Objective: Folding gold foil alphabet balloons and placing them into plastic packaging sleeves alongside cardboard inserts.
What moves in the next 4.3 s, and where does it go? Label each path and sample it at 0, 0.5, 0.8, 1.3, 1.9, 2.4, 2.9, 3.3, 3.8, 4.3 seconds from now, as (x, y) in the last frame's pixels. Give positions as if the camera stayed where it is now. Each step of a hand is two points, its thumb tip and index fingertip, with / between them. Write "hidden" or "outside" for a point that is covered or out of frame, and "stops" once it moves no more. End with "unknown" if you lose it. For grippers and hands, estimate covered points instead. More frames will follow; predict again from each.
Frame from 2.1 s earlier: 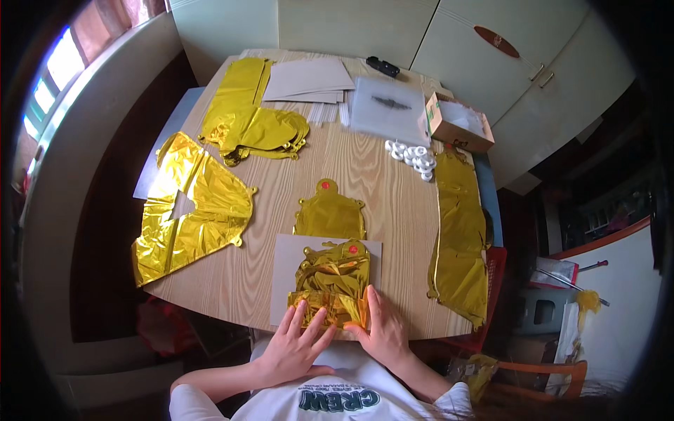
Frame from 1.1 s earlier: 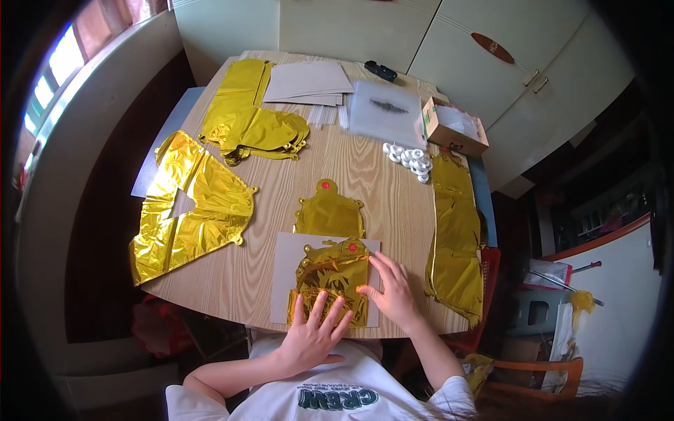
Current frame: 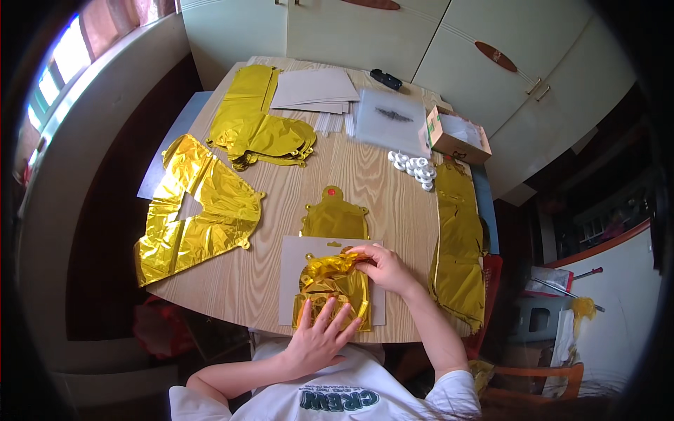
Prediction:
folded gold foil balloon: (334, 276) (335, 273) (335, 274) (333, 262) stops
grey cardboard insert: (332, 279) (333, 279) (361, 241) (411, 235) (417, 234) stops
right hand: (357, 265)/(349, 251) (378, 256)/(381, 238) (407, 221)/(410, 219) (430, 233)/(433, 224) (334, 299)/(322, 273) (323, 283)/(310, 256) (329, 246)/(326, 224) (350, 257)/(354, 249) (348, 254)/(353, 247) (362, 321)/(356, 308)

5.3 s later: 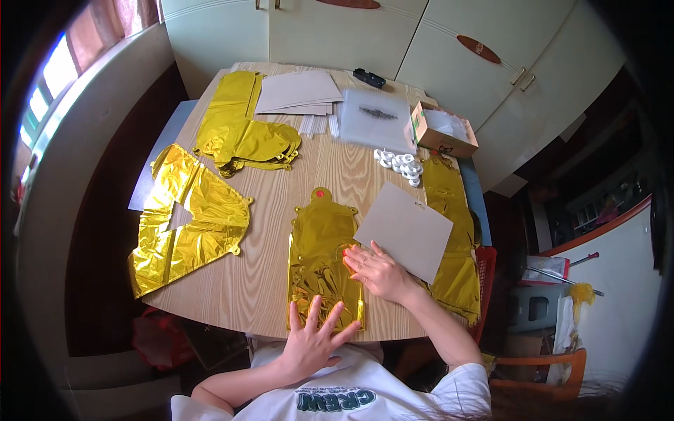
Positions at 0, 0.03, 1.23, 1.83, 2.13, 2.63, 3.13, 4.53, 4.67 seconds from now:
right hand: (353, 278)/(346, 259) (353, 276)/(346, 257) (294, 278)/(287, 243) (289, 260)/(293, 208) (288, 240)/(296, 192) (322, 305)/(310, 280) (358, 342)/(351, 330) (373, 320)/(362, 313) (372, 318)/(364, 312)

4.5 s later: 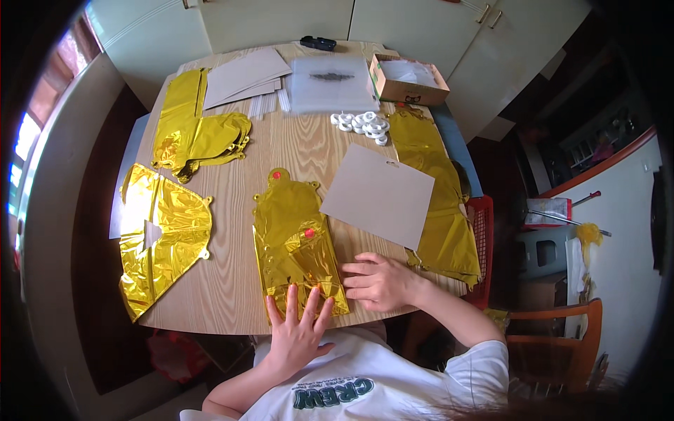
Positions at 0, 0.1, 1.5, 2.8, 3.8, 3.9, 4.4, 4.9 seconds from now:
grey cardboard insert: (379, 196) (379, 196) (379, 196) (379, 196) (379, 196) (379, 196) (380, 186) (381, 178)
right hand: (361, 300)/(348, 293) (359, 298)/(349, 293) (344, 251)/(333, 244) (338, 296)/(326, 280) (332, 283)/(332, 234) (336, 276)/(338, 223) (390, 202)/(400, 150) (412, 137)/(409, 138)

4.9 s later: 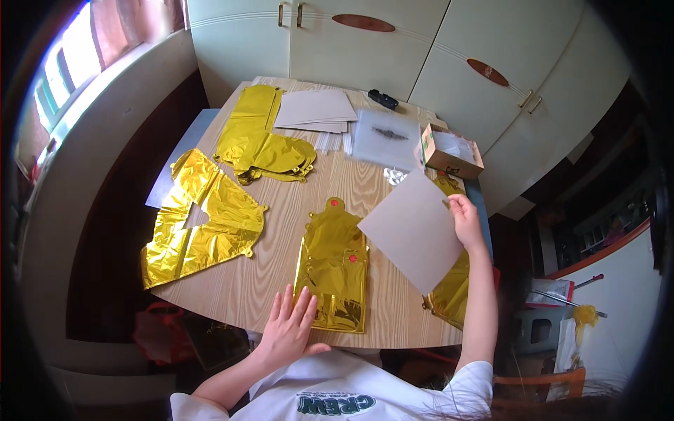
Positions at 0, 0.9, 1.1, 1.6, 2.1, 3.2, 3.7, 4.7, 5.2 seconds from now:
folded gold foil balloon: (333, 267) (333, 253) (332, 253) (331, 247) (332, 241) (332, 239) (333, 237) (333, 292) (333, 298)
grey cardboard insert: (415, 230) (325, 326) (326, 325) (328, 314) (331, 304) stops
left hand: (330, 348)/(312, 298) (341, 357)/(343, 316) (344, 360)/(344, 314) unknown
right hand: (447, 202)/(444, 203) (353, 264)/(346, 250) (354, 260)/(347, 247) (357, 255)/(347, 243) (356, 257)/(347, 243) (351, 241)/(356, 240) (351, 241)/(345, 239) (360, 293)/(346, 285) (354, 297)/(349, 290)

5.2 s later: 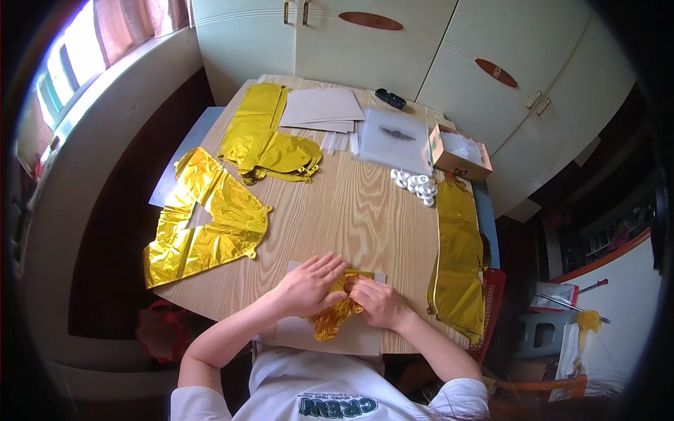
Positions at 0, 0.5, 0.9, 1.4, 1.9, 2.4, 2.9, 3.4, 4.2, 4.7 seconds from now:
left hand: (342, 294)/(339, 262) (345, 317)/(343, 266) (346, 318)/(343, 266) (336, 316)/(329, 262) (323, 310)/(316, 257) (323, 311)/(329, 273) (314, 296)/(320, 272) (324, 287)/(331, 271) (343, 306)/(364, 280) (342, 306)/(364, 289)
right hand: (358, 300)/(353, 293) (356, 305)/(353, 282) (350, 300)/(353, 273) (351, 301)/(356, 274) (344, 334)/(355, 276) (360, 345)/(359, 277) (350, 323)/(356, 282) (346, 322)/(352, 281) (336, 354)/(330, 345) (332, 352)/(332, 342)

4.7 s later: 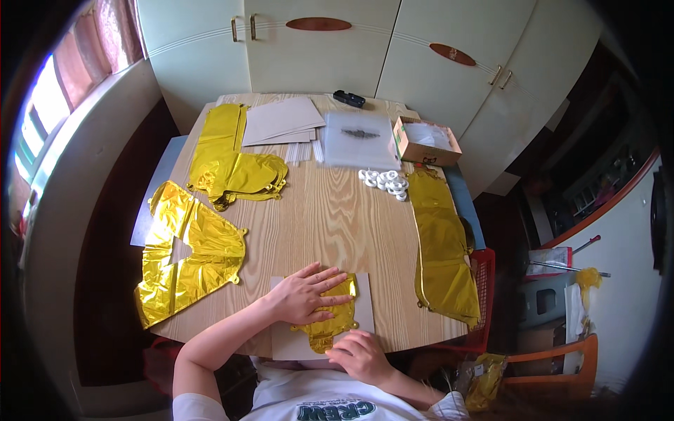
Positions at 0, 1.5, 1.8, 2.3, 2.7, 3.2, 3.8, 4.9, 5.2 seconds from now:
left hand: (332, 315)/(351, 295) (303, 313)/(299, 276) (319, 289)/(327, 257) (339, 296)/(359, 273) stops
right hand: (332, 361)/(329, 352) (345, 304)/(354, 279) (346, 306)/(354, 279) (343, 316)/(349, 296) (322, 340)/(326, 311) (331, 310)/(329, 309) (336, 306)/(331, 301) (326, 324)/(324, 315) (328, 323)/(324, 316)

